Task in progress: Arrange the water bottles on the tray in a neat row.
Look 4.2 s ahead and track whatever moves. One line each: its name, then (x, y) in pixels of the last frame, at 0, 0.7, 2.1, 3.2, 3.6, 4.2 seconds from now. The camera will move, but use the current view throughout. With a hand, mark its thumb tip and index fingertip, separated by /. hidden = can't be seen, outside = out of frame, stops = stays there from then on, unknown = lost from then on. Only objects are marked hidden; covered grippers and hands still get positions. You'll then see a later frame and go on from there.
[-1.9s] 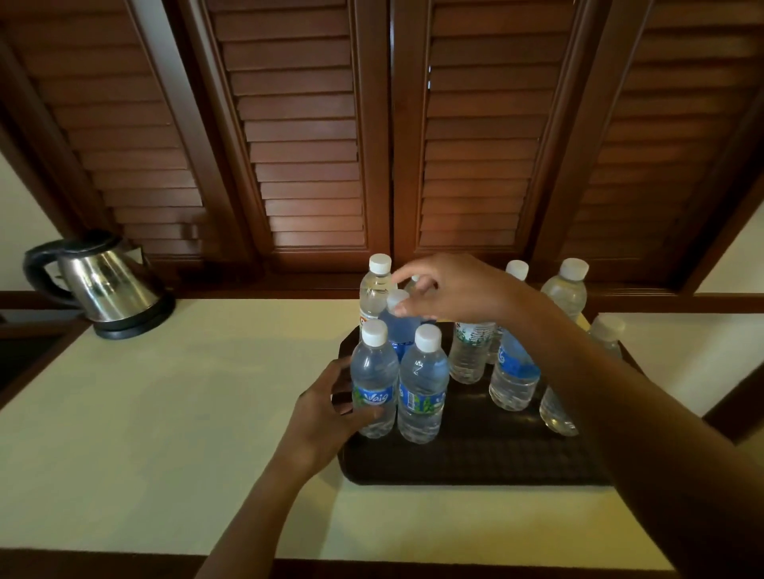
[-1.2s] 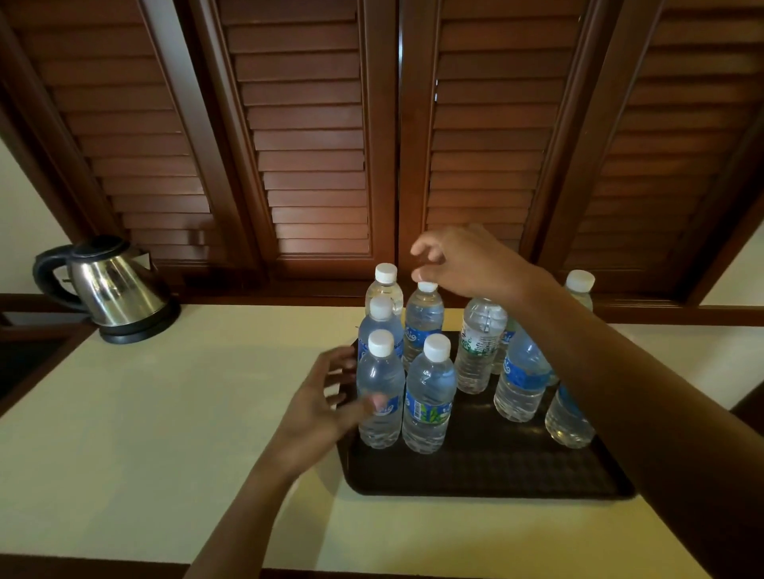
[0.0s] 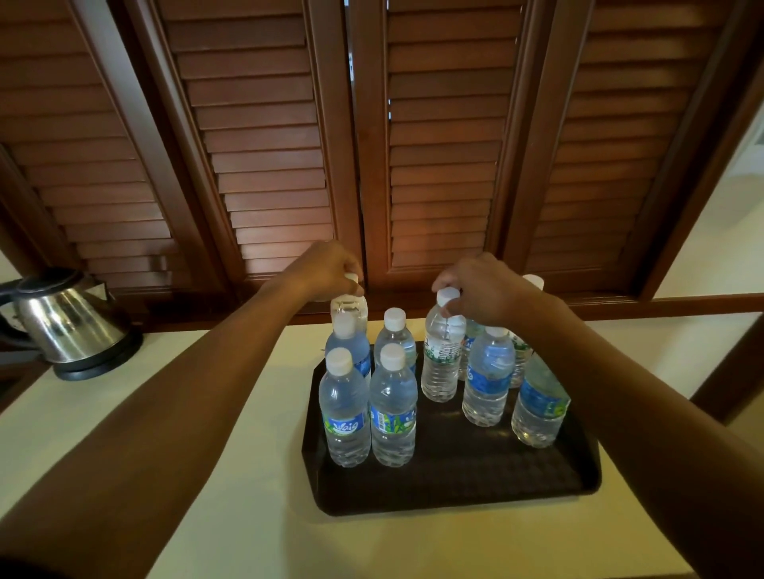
water bottle with white and orange label: (350, 313) (445, 240) (453, 403) (445, 404) stops
water bottle with blue-green label: (488, 377) (488, 377) (488, 377) (501, 390) (509, 390) (509, 390)
water bottle with blue label: (474, 335) (474, 335) (474, 335) (474, 335) (476, 324) (500, 336)
left hand: (363, 291)/(361, 281) (447, 162)/(450, 122) (480, 364)/(453, 322) (529, 355)/(514, 332) (491, 313)/(487, 290) (526, 321)/(515, 299)
right hand: (443, 309)/(435, 289) (457, 307)/(438, 287) (450, 334)/(436, 311) (541, 312)/(522, 281) (569, 376)/(579, 341) (549, 403)/(557, 351)

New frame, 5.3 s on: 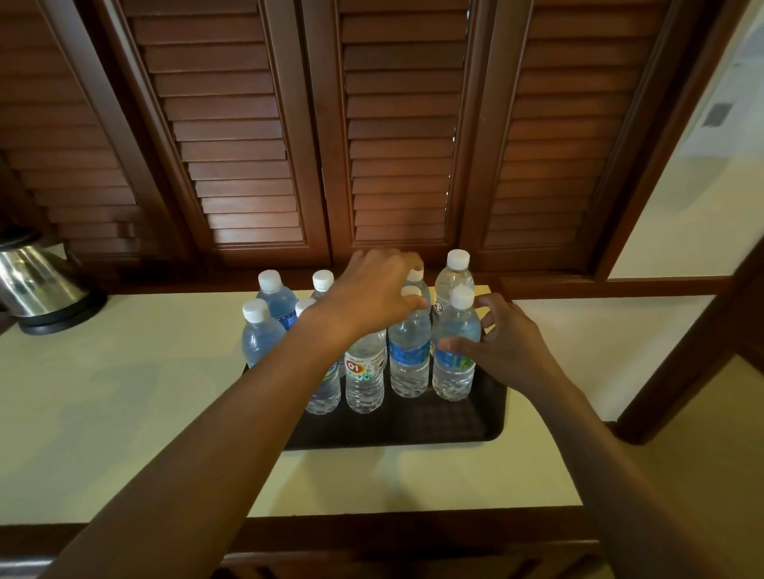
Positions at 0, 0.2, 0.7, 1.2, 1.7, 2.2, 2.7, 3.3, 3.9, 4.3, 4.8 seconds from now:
water bottle with blue-green label: (322, 371) (322, 371) (322, 371) (322, 371) (322, 371) (311, 363) (300, 367) (306, 363) (313, 358) stops
left hand: (427, 300)/(421, 270) (429, 308)/(421, 293) (416, 318)/(430, 294) (410, 315)/(432, 300) (333, 306)/(341, 280) (318, 314)/(319, 298) (264, 297)/(252, 277) (267, 307)/(267, 291) (269, 287)/(279, 270) (280, 286)/(277, 275) (279, 285)/(280, 269)
right hand: (442, 338)/(469, 301) (454, 336)/(465, 297) (456, 338)/(470, 302) (448, 336)/(478, 308) (395, 306)/(403, 283) (352, 303)/(352, 297) (303, 302)/(306, 271) (293, 316)/(304, 302) (321, 283)/(325, 278) (317, 285)/(331, 282) (308, 287)/(332, 280)

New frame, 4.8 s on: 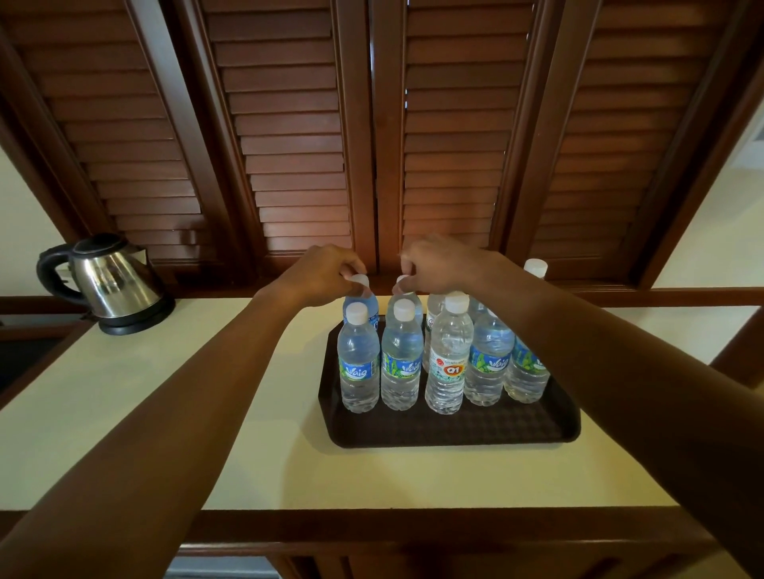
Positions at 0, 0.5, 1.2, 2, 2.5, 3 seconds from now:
left hand: (368, 290)/(366, 275) (377, 279)/(371, 258) (409, 287)/(414, 277) (416, 265)/(421, 242) (445, 415)/(431, 389) (448, 405)/(436, 399)
right hand: (395, 292)/(416, 286) (426, 269)/(436, 262) (491, 278)/(498, 276) (500, 262)/(500, 251) (485, 394)/(498, 390) (477, 395)/(499, 390)

